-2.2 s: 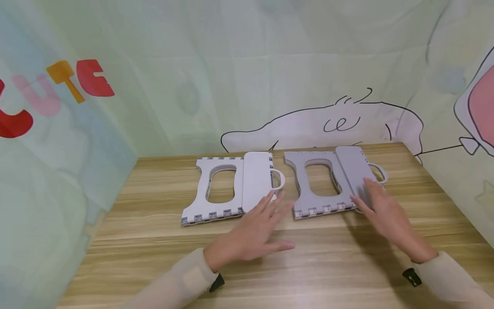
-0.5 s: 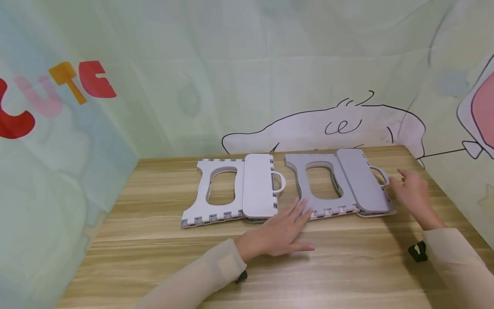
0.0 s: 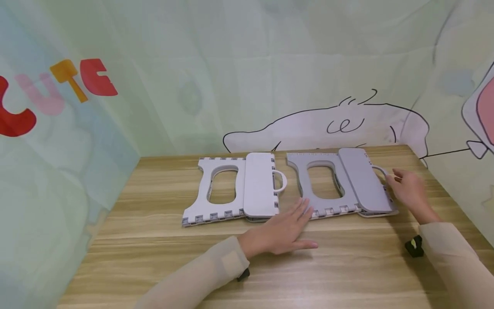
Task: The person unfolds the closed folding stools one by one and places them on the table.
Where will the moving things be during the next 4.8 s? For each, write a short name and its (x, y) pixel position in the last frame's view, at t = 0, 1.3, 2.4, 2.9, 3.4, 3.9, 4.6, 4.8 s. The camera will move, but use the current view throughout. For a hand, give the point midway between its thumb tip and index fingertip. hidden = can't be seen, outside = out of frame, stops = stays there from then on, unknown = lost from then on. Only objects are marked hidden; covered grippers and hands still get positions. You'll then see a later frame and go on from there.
gray folding stool: (343, 183) (344, 183) (344, 181) (345, 178) (345, 173) (342, 168) (339, 161) (338, 160)
right hand: (379, 171) (374, 175) (377, 170) (379, 165) (376, 156) (376, 143) (373, 133) (370, 130)

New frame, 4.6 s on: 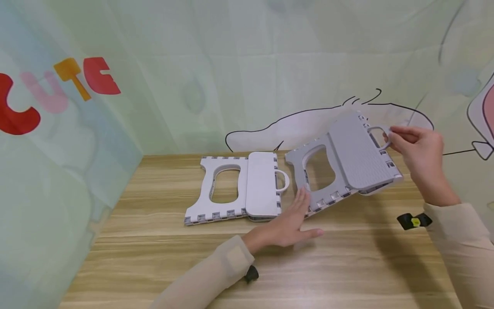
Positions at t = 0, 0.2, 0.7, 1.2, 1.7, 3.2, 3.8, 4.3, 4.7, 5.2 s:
gray folding stool: (343, 161) (341, 160) (334, 159) (327, 157) (321, 156) (317, 156) (313, 156) (309, 155) (303, 155) (300, 155)
right hand: (377, 133) (374, 130) (358, 119) (345, 113) (335, 110) (329, 107) (335, 125) (324, 156) (317, 170) (303, 181)

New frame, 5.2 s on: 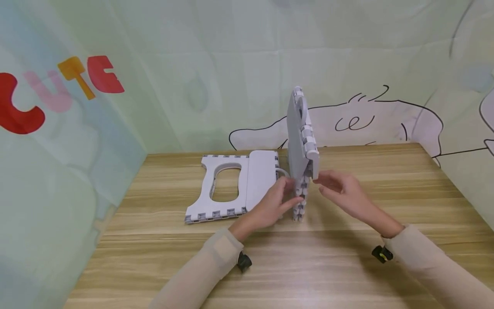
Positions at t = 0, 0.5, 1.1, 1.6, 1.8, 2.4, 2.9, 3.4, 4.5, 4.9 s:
gray folding stool: (303, 154) (303, 154) (302, 154) (306, 155) (308, 154) (312, 155) (316, 156) (318, 156) (324, 158) (326, 157)
right hand: (306, 181) (294, 186) (292, 183) (300, 183) (304, 182) (313, 185) (318, 185) (323, 186) (335, 185) (338, 186)

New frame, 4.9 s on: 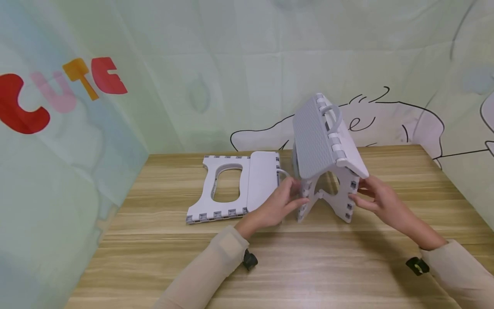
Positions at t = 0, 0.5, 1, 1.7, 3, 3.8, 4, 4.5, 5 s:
left hand: (295, 192) (296, 192) (296, 193) (296, 192) (287, 180) (276, 154) (278, 148) (290, 141) (309, 133)
right hand: (339, 186) (343, 186) (347, 186) (348, 187) (353, 189) (380, 158) (379, 150) (362, 137) (345, 128)

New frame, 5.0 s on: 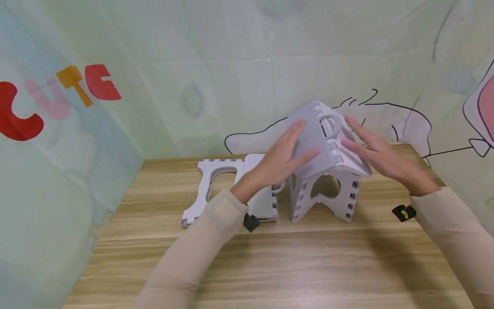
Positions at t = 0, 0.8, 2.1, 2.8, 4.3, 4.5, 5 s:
left hand: (299, 135) (309, 131) (310, 134) (311, 136) unknown

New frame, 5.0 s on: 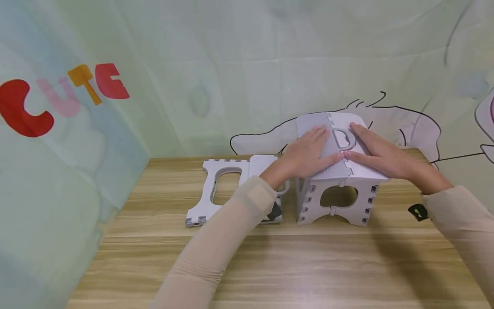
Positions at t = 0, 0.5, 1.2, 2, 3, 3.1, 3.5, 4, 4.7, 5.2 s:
left hand: (325, 141) (327, 143) (312, 145) (286, 157) (241, 174) (236, 175) (221, 182) (205, 198) (200, 207) (200, 209)
right hand: (339, 138) (344, 133) (340, 141) (310, 173) (270, 203) (270, 201) (270, 193) (269, 190) (269, 187) (268, 185)

